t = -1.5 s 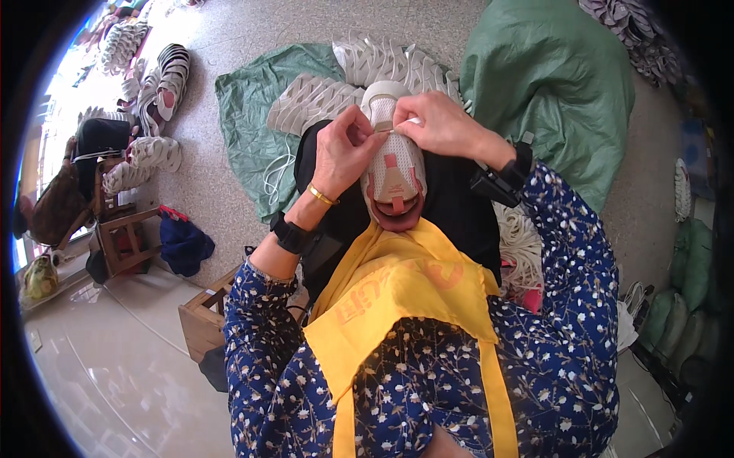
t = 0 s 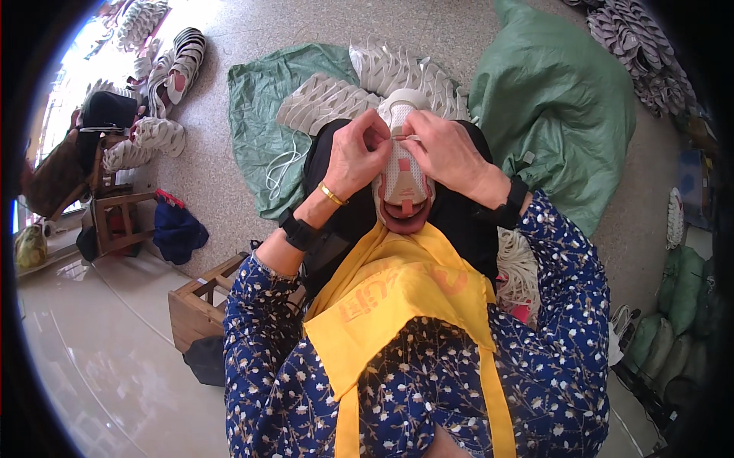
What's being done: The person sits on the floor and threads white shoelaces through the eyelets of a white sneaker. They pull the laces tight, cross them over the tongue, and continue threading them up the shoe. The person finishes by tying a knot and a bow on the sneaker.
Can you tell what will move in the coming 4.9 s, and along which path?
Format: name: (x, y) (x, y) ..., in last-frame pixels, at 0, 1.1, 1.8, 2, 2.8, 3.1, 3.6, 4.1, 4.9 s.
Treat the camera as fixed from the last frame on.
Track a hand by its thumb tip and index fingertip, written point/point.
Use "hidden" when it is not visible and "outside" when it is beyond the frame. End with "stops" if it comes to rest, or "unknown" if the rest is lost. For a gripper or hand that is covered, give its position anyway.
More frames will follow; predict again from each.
left hand: (386, 140)/(382, 135) (298, 132)/(295, 133) (317, 143)/(323, 134) (312, 141)/(316, 135) (178, 198)/(175, 199) (154, 206)/(153, 208) (136, 209)/(135, 211) (153, 199)/(151, 200) (331, 195)/(327, 198)
right hand: (409, 139)/(413, 131) (434, 148)/(434, 134) (443, 140)/(441, 134) (446, 143)/(445, 138) (518, 146)/(515, 147) (563, 171)/(558, 169) (584, 201)/(580, 198) (595, 202)/(593, 204) (493, 171)/(487, 174)

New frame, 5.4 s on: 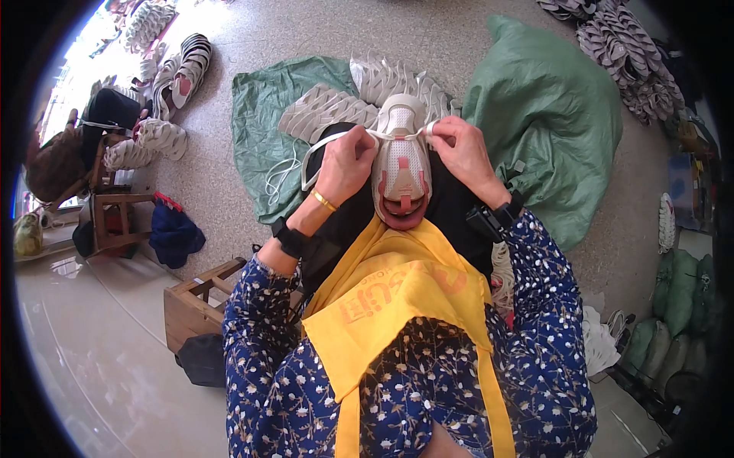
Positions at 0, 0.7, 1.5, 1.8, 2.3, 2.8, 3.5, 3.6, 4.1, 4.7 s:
left hand: (372, 149)/(366, 147) (377, 144)/(369, 142) (376, 142)/(369, 141) (380, 132)/(374, 132) (377, 136)/(371, 132) (383, 138)/(379, 138) (388, 137)/(382, 134) (389, 138)/(383, 135) (402, 142)/(386, 135) (410, 149)/(392, 129)
right hand: (430, 136)/(428, 133) (425, 133)/(423, 129) (417, 137)/(416, 133) (418, 138)/(417, 135) (420, 138)/(419, 135) (419, 139)/(418, 136) (424, 152)/(435, 137) (418, 158)/(429, 135) (429, 149)/(430, 138) (430, 145)/(427, 139)

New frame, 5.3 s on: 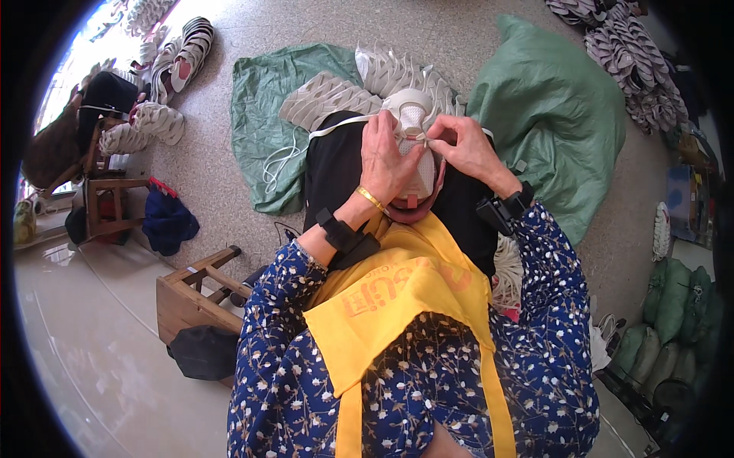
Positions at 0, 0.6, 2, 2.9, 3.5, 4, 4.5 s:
white shoelace: (414, 135) (411, 130) (401, 130) (406, 125) (421, 159) (470, 155) (474, 124)
white and pink sneaker: (419, 160) (417, 159) (409, 159) (412, 160) (414, 157) (408, 108) (408, 108)
left hand: (418, 147)/(396, 125) (418, 138)/(392, 121) (394, 142)/(389, 126) (400, 131)/(399, 125) (398, 130)/(393, 124) (446, 161)/(445, 154) (460, 133)/(457, 140)
right hand: (433, 141)/(434, 138) (429, 138)/(426, 133) (406, 137)/(411, 134) (408, 130)/(414, 127) (450, 214)/(459, 217) (498, 157)/(498, 158) (487, 99)/(482, 99)

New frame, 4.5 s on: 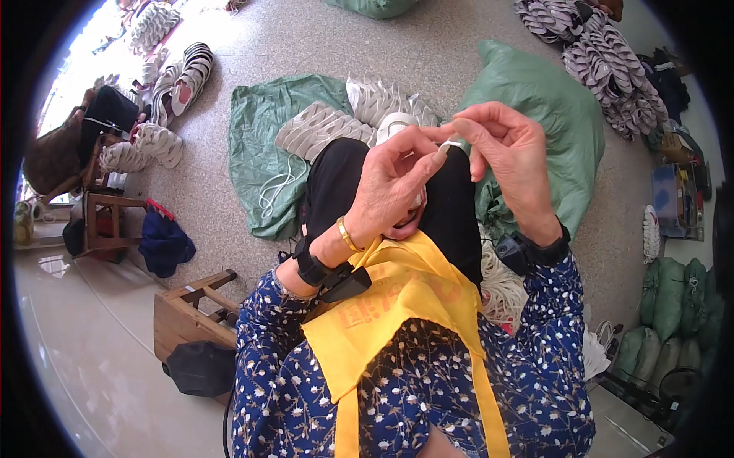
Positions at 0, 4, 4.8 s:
white shoelace: (451, 144) (389, 157) (396, 157)
white and pink sneaker: (396, 128) (396, 128) (400, 175)
left hand: (439, 153)/(437, 159) (251, 191)/(242, 193) (382, 148)/(377, 145)
right hand: (461, 121)/(457, 121) (468, 202)/(466, 187) (410, 147)/(411, 148)

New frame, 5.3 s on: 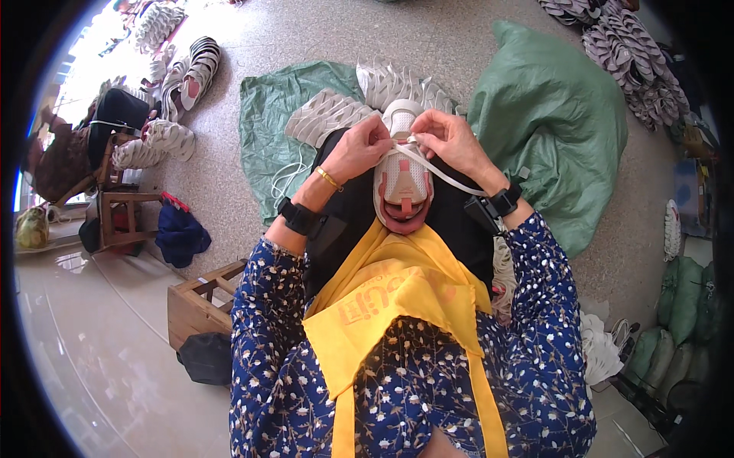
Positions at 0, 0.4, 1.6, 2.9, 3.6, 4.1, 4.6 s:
white shoelace: (404, 149) (402, 150) (401, 152) (388, 158) (399, 146) stops
left hand: (392, 142)/(383, 142) (392, 143)/(382, 146) (353, 162)/(342, 163) (387, 159)/(377, 157) (379, 152)/(374, 148) (342, 165)/(337, 164) (228, 185)/(222, 188)
right hand: (416, 136)/(415, 132) (413, 139)/(411, 135) (450, 165)/(457, 167) (398, 147)/(399, 138) (428, 157)/(427, 152) (482, 182)/(482, 178) (563, 212)/(563, 209)

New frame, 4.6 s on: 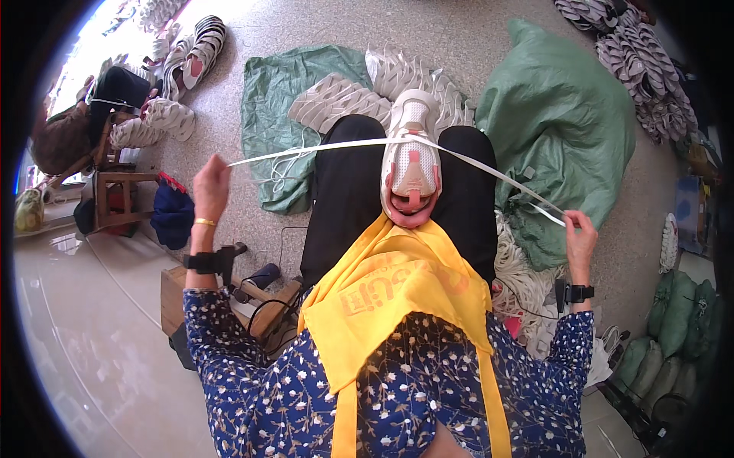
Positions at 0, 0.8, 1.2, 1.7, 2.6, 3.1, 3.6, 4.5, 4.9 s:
left hand: (228, 166)/(222, 169) (180, 185)/(177, 186) (208, 164)/(208, 166) (364, 164)/(358, 166) (374, 146)/(367, 145) (379, 134)/(369, 134) (385, 136)/(372, 135) (386, 142)/(377, 134) (390, 142)/(388, 135)
right hand: (567, 216)/(568, 213) (584, 223)/(584, 225) (569, 191)/(563, 186) (449, 145)/(445, 140) (443, 137)/(441, 132) (433, 140)/(435, 138) (436, 140)/(438, 137) (441, 141)/(449, 136) (440, 152)/(439, 139)

